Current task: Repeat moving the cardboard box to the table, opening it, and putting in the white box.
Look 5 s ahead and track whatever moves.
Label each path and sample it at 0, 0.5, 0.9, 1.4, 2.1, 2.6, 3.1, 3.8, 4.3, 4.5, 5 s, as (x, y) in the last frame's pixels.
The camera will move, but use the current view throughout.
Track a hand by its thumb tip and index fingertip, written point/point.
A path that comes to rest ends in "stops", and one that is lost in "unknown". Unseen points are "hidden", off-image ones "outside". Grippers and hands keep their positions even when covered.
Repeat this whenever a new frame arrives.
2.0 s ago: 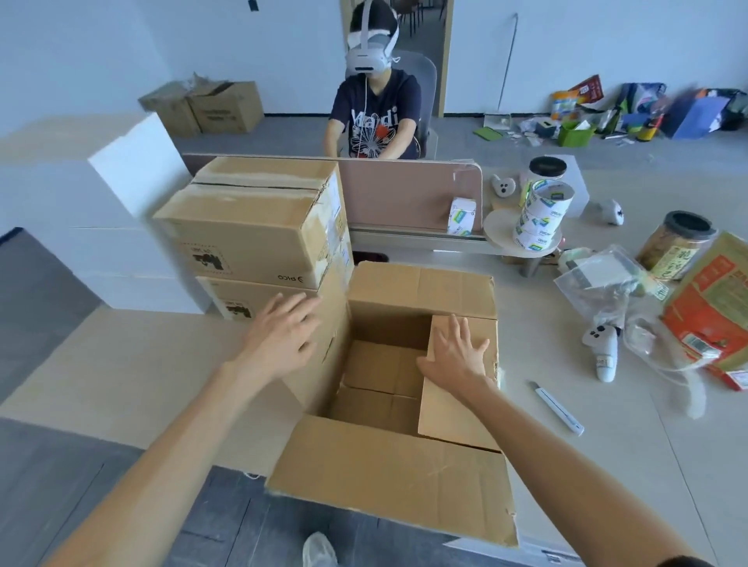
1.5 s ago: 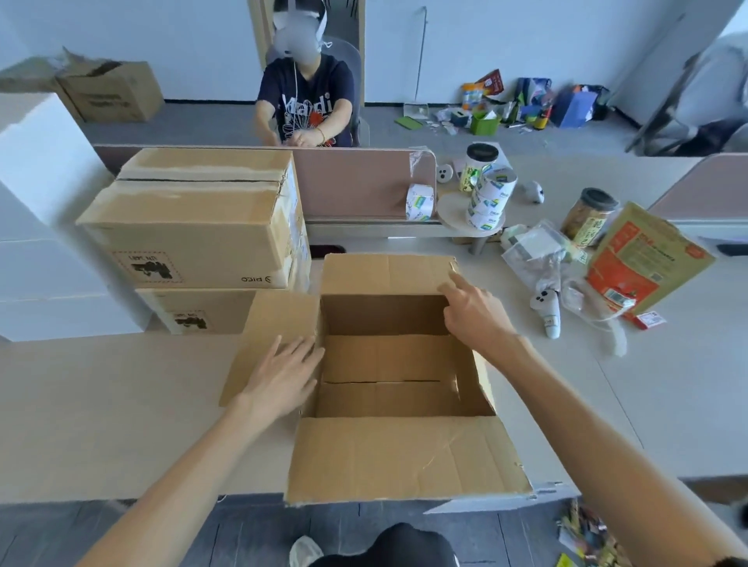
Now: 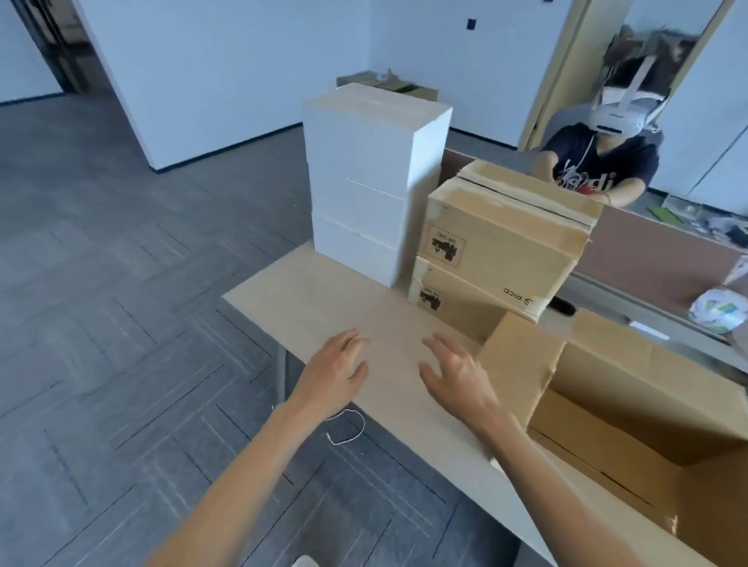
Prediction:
white box: (376, 140) (376, 140) (376, 140) (377, 140) (375, 143) (325, 113) (376, 153) outside outside (736, 433) (700, 436)
left hand: (364, 359)/(366, 334) (294, 237)/(295, 212) (311, 160)/(309, 136) (321, 144)/(310, 110) (324, 150)/(319, 123) (272, 141)/(252, 106) (308, 191)/(293, 150) (626, 381)/(605, 320) (635, 447)/(604, 385) (614, 449)/(594, 399) (590, 444)/(563, 393)
right hand: (424, 360)/(426, 336) (355, 244)/(363, 223) (378, 177)/(412, 152) (381, 164)/(424, 137) (389, 178)/(424, 150) (359, 162)/(386, 123) (415, 219)/(457, 171) outside outside outside (721, 535)/outside

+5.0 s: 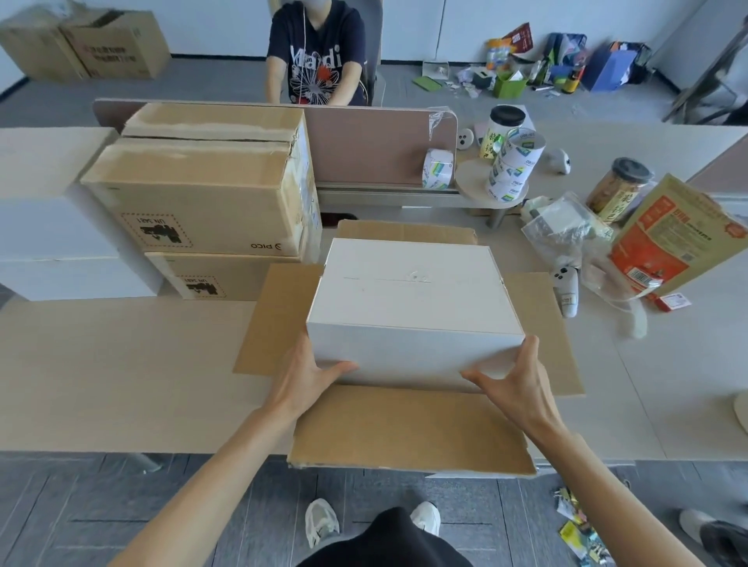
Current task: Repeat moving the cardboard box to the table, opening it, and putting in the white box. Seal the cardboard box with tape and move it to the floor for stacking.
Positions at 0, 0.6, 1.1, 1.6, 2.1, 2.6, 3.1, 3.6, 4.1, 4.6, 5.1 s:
brown cardboard box: (409, 392) (407, 352) (405, 352) (409, 350) (420, 329) (406, 319) (407, 330) (407, 333) (413, 312) stops
white box: (415, 313) (404, 334) (404, 334) (404, 334) (404, 334) (404, 334) (404, 334) hidden hidden hidden hidden
left hand: (357, 364)/(326, 328) (270, 332)/(254, 320) (328, 323)/(326, 294) (363, 470)/(376, 387) (362, 327)/(356, 303) (344, 251)/(326, 234) (308, 220)/(335, 255) (365, 318)/(348, 303) (369, 286)/(366, 262) (352, 267)/(340, 278) (342, 272)/(336, 285)
right hand: (464, 372)/(510, 355) (512, 331)/(536, 324) (455, 350)/(451, 321) (425, 414)/(414, 379) (453, 312)/(448, 320) (464, 261)/(473, 242) (491, 226)/(490, 220) (448, 315)/(448, 298) (446, 284)/(449, 264) (449, 264)/(453, 250) (452, 259)/(454, 247)

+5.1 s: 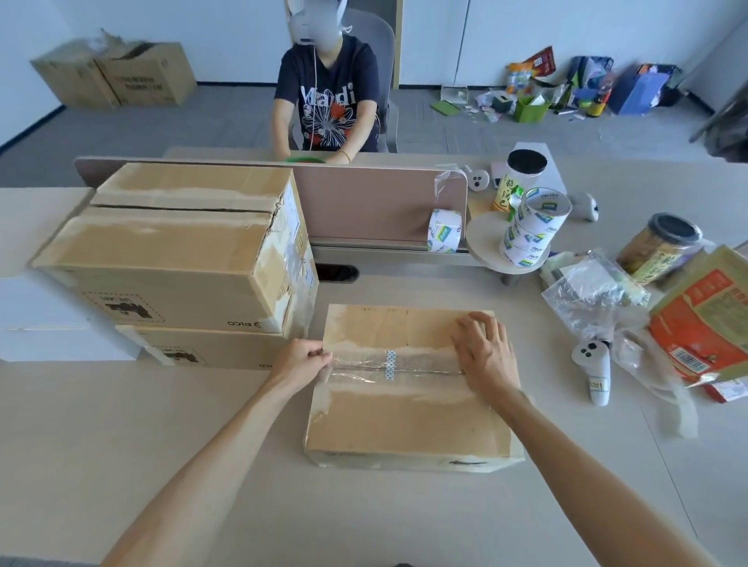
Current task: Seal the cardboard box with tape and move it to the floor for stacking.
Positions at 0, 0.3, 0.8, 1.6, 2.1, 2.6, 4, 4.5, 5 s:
roll of clear tape: (444, 230) (444, 230) (444, 230) (444, 241) (495, 198) (459, 315) (384, 361) stops
left hand: (328, 358)/(320, 374) (318, 343)/(324, 324) (404, 275)/(409, 254) (449, 181)/(442, 184) (511, 124)/(508, 118) (410, 253)/(414, 257) (295, 361)/(297, 370) (292, 361)/(294, 368) (299, 365)/(298, 376)
right hand: (459, 342)/(461, 327) (462, 335)/(461, 323) (453, 285)/(456, 274) (453, 203)/(451, 211) (515, 161)/(512, 163) (448, 283)/(448, 283) (350, 345)/(351, 344) stops

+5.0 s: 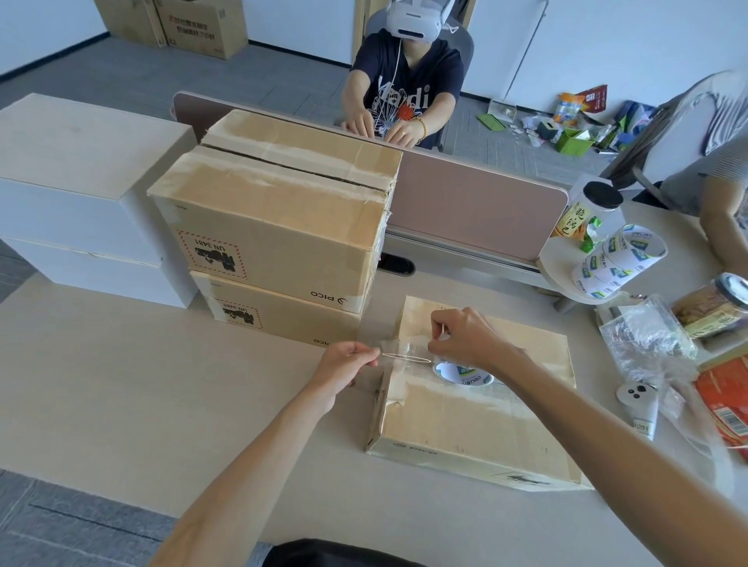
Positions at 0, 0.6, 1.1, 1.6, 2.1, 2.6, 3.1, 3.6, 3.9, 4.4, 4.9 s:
roll of clear tape: (463, 364) (459, 365) (459, 365) (458, 367) (462, 363) (464, 360) (483, 366) (508, 366) (511, 370) (541, 377) (541, 373)
left hand: (378, 350)/(376, 360) (374, 377)/(388, 373) (396, 362)/(403, 356) (416, 375)/(410, 366) (421, 376)/(401, 332) (434, 378)/(414, 332) (444, 378)/(431, 322) (464, 377)/(451, 322) (469, 380)/(453, 324) (467, 378)/(449, 324) (462, 379)/(449, 324)
right hand: (437, 344)/(441, 342) (433, 344)/(439, 343) (433, 343)/(432, 340) (436, 345)/(432, 336) (455, 326)/(460, 328) (479, 337)/(476, 357) (471, 330)/(484, 352) (503, 336)/(498, 342) (520, 344)/(539, 372) (522, 345)/(537, 365) (565, 350)/(568, 371)

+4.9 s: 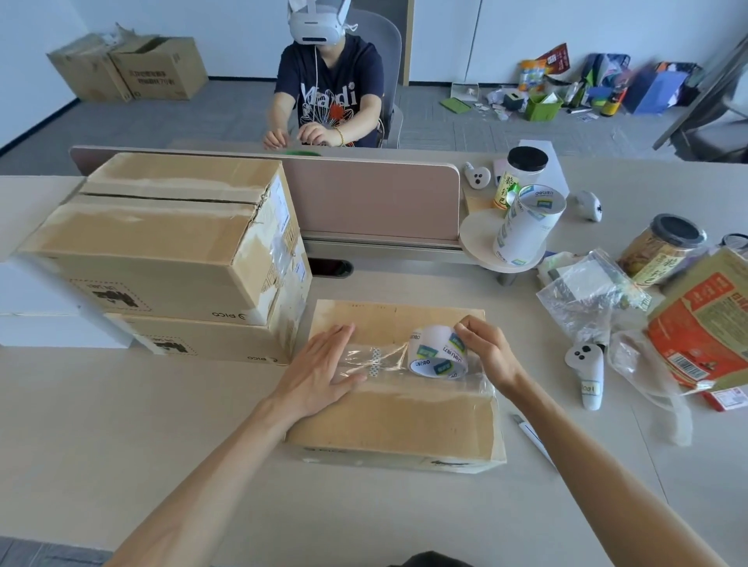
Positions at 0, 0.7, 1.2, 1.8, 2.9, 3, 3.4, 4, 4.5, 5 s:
roll of clear tape: (438, 353) (493, 359) (524, 371) (531, 379) (541, 384) (541, 385) (520, 390) (521, 395) (555, 388) (558, 387)
left hand: (365, 373)/(350, 320) (365, 374)/(351, 322) (366, 373)/(353, 324) (367, 375)/(357, 328) (369, 375)/(357, 329) (370, 376)/(358, 330) (368, 384)/(367, 336) (484, 381)/(480, 343) (495, 369)/(474, 347) (509, 396)/(482, 331)
right hand: (456, 326)/(466, 347) (479, 334)/(497, 349) (507, 339)/(527, 359) (507, 355)/(529, 369) (510, 362)/(534, 375) (508, 362)/(530, 375) (504, 369)/(522, 382) (503, 372)/(522, 388) (524, 365)/(562, 373) (530, 363)/(560, 371)

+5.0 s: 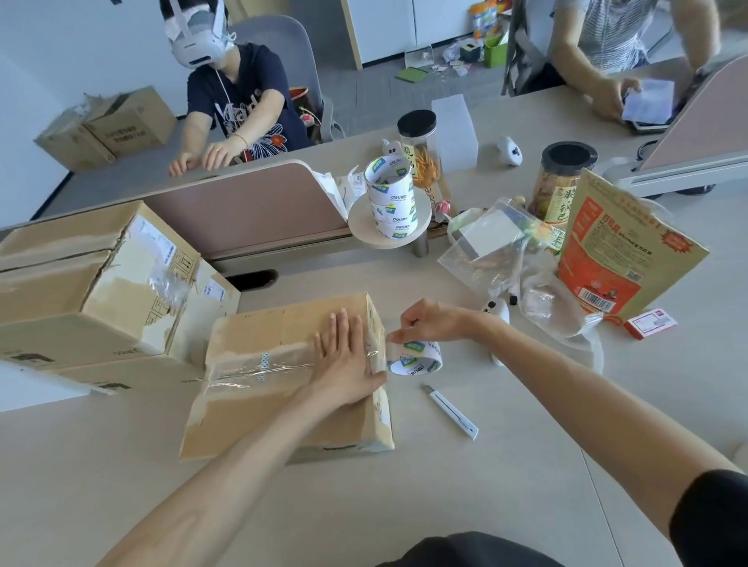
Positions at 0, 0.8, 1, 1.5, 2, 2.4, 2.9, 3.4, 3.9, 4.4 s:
roll of clear tape: (415, 355) (419, 368) (417, 371) (415, 386) (428, 395) (421, 396) (407, 397) stops
utility knife: (451, 412) (451, 412) (451, 412) (451, 412) (451, 412) (451, 412) (451, 412) (453, 371) (409, 384) (399, 392)
left hand: (385, 372)/(354, 314) (380, 378)/(356, 326) (375, 366)/(357, 325) (371, 397)/(357, 332) (385, 388)/(358, 329) (373, 376)/(356, 328) (372, 376)/(358, 319) (371, 368)/(358, 323) (375, 401)/(367, 328) (355, 363)/(366, 337)
right hand: (389, 337)/(418, 339) (405, 346)/(411, 356) (407, 348)/(415, 358) (411, 360)/(410, 366) (413, 377)/(428, 381) (404, 380)/(412, 387) (431, 371)/(434, 378) (452, 385)/(458, 379) (412, 382)/(412, 397) (398, 392)/(393, 395)

